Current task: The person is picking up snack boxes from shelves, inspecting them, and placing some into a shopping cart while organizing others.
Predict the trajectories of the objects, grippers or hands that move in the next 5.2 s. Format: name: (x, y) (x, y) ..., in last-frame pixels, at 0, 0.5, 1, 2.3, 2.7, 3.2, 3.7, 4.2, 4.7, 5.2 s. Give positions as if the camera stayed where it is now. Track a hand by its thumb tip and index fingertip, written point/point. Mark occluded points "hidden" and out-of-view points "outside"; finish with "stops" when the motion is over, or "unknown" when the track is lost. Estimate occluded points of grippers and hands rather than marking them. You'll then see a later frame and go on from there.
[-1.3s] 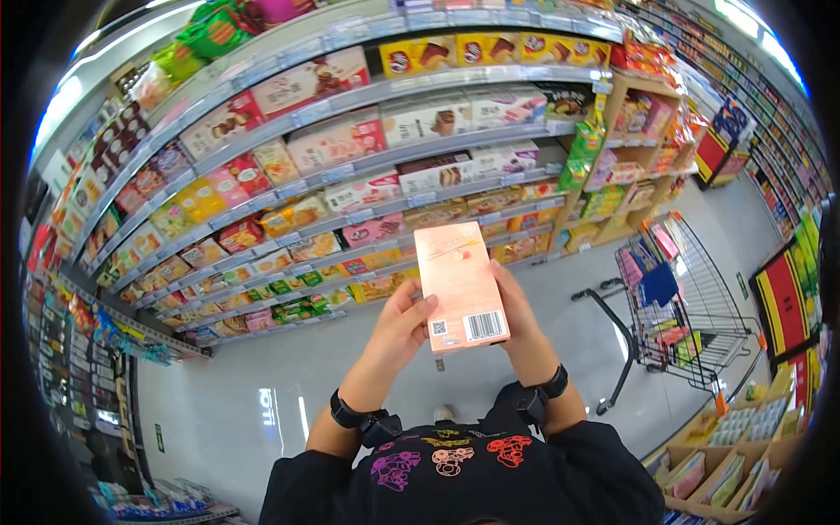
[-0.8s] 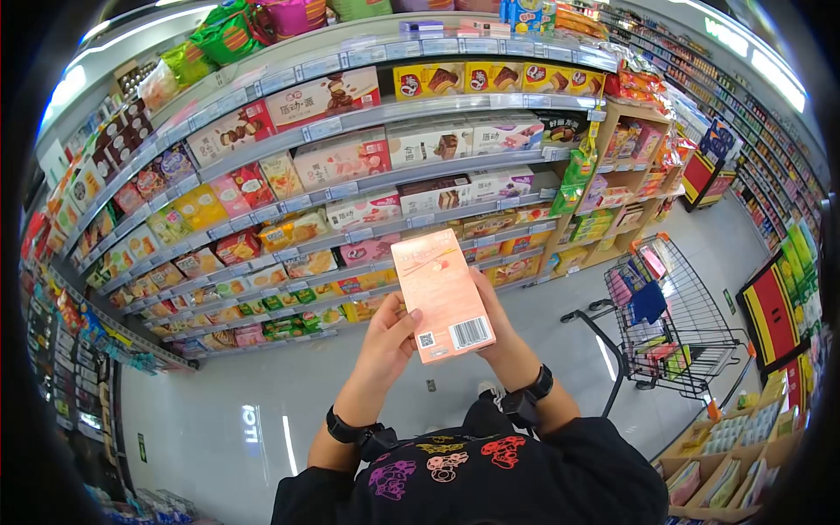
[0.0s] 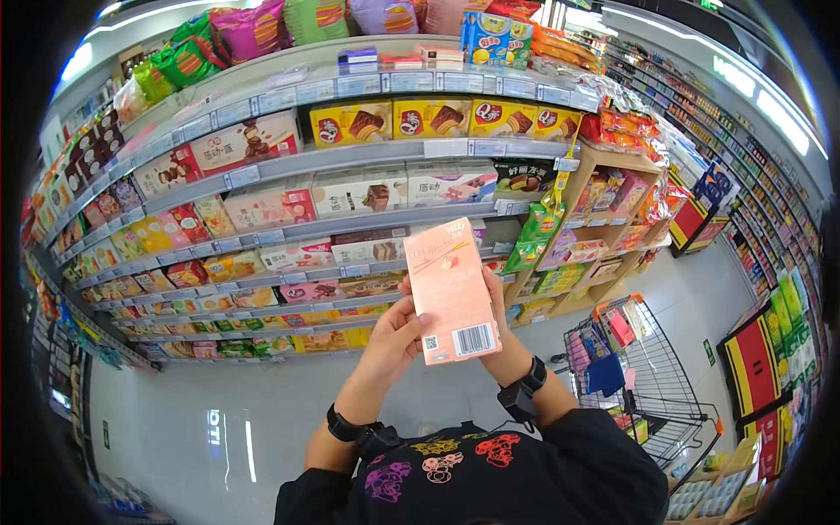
pink Pocky box: (451, 291) (492, 252) (473, 184) (443, 36) (441, 41) (443, 43) (448, 41) hidden hidden hidden
left hand: (427, 315)/(433, 296) (494, 305)/(470, 251) (449, 219)/(444, 197) (440, 39)/(426, 25) (432, 45)/(424, 36) (433, 46)/(430, 40) (438, 41)/(431, 36) (581, 131)/(589, 116) (646, 325)/(649, 323) (650, 387)/(645, 390)
right hand: (489, 260)/(423, 261) (486, 261)/(498, 213) (470, 250)/(481, 195) (448, 36)/(446, 32) (444, 43)/(438, 41) (445, 42)/(436, 45) (452, 43)/(447, 39) (563, 161)/(562, 147) (629, 361)/(632, 357) (648, 430)/(646, 436)

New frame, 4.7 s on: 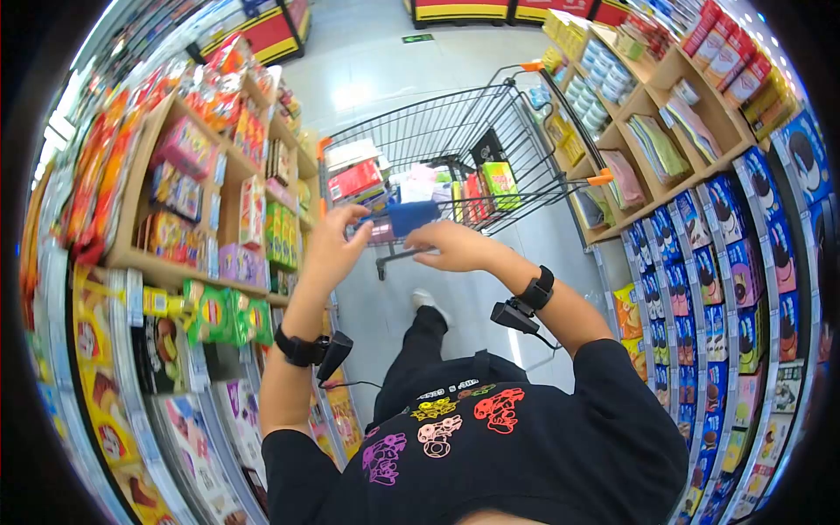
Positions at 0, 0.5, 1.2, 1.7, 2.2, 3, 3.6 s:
green Pocky box: (500, 185) (500, 185) (498, 189) (492, 180) (465, 152) (455, 454) (343, 470)
left hand: (368, 225)/(364, 213) (448, 166)/(449, 171) (496, 190)/(496, 192) (493, 185)/(488, 186) (452, 144)/(441, 147) (470, 503)/(427, 487) outside/(331, 507)
right hand: (418, 260)/(411, 248) (501, 172)/(507, 172) (499, 190)/(517, 194) (496, 187)/(499, 189) (482, 126)/(469, 133) (475, 445)/(443, 452) (313, 444)/(302, 453)

